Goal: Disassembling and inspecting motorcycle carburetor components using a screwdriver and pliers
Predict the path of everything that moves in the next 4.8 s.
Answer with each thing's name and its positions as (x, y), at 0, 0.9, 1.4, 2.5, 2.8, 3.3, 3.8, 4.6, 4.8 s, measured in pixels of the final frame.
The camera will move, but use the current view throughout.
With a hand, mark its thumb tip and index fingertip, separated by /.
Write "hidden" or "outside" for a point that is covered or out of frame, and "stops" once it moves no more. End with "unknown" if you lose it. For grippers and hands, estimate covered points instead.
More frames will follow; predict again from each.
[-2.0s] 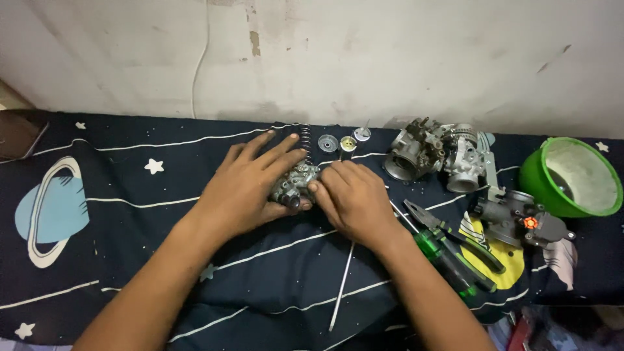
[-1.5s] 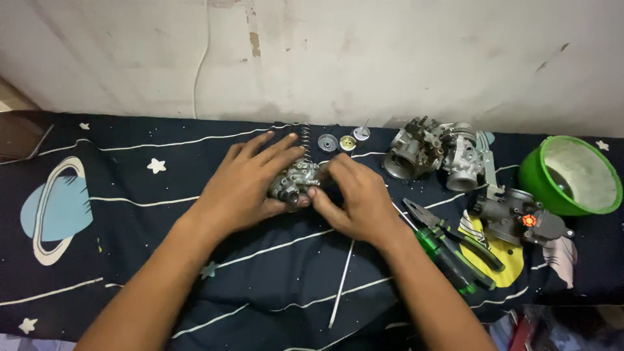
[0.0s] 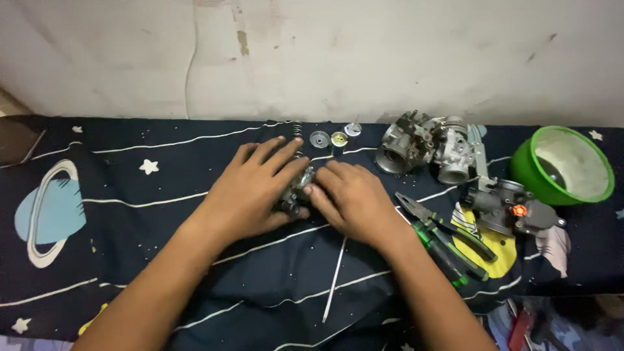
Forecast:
small silver carburetor body: (295, 191) (305, 200) (309, 201) (290, 197) (288, 196) (292, 195) stops
green and black handled screwdriver: (427, 238) (427, 238) (419, 236) (376, 224) (372, 225) stops
left hand: (291, 216)/(308, 161) (293, 220)/(317, 174) (304, 221)/(325, 174) (276, 223)/(311, 181) (274, 222)/(309, 179) (274, 222)/(309, 167) stops
right hand: (310, 190)/(320, 190) (334, 208)/(336, 190) (411, 253)/(428, 225) (387, 241)/(385, 216) (382, 243)/(380, 216) (377, 244)/(382, 224) (384, 247)/(381, 221) (381, 250)/(386, 220) (383, 250)/(386, 225)

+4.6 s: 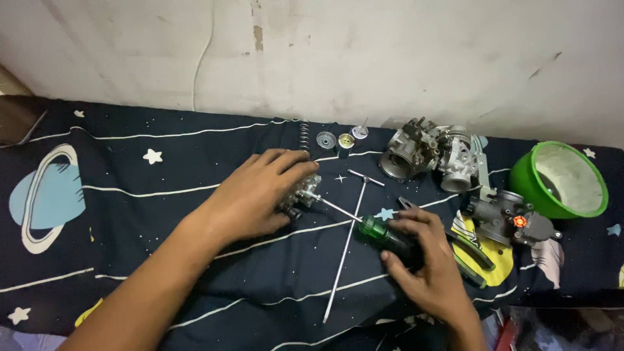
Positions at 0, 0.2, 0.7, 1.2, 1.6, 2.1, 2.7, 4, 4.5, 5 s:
right hand: (385, 253)/(392, 224) (387, 253)/(391, 229) (394, 248)/(391, 219) (383, 255)/(391, 218) (390, 250)/(392, 227) (395, 246)/(392, 215) (389, 253)/(393, 231) (387, 250)/(393, 229) (397, 245)/(391, 220) (385, 254)/(393, 223)

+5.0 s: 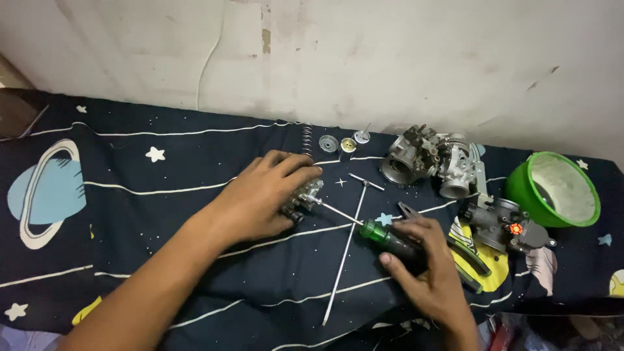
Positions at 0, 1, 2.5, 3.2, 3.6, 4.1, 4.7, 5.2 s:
right hand: (385, 257)/(394, 227) (399, 246)/(389, 228) (384, 258)/(395, 232) (398, 246)/(390, 226) (384, 256)/(394, 223) (383, 258)/(391, 230) (396, 250)/(388, 227) (380, 257)/(389, 232)

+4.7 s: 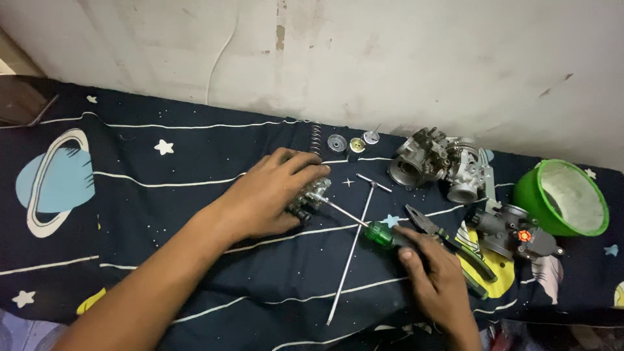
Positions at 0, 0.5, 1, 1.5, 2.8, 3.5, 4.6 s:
left hand: (291, 217)/(328, 171) (292, 217)/(328, 170) (293, 217)/(330, 171) (293, 217)/(329, 171) (294, 216)/(329, 172) (297, 216)/(331, 172) (304, 233)/(333, 173)
right hand: (404, 252)/(396, 229) (387, 258)/(397, 233) (392, 256)/(396, 231) (400, 250)/(394, 229) (398, 252)/(393, 231) (395, 253)/(394, 227) (404, 250)/(403, 232)

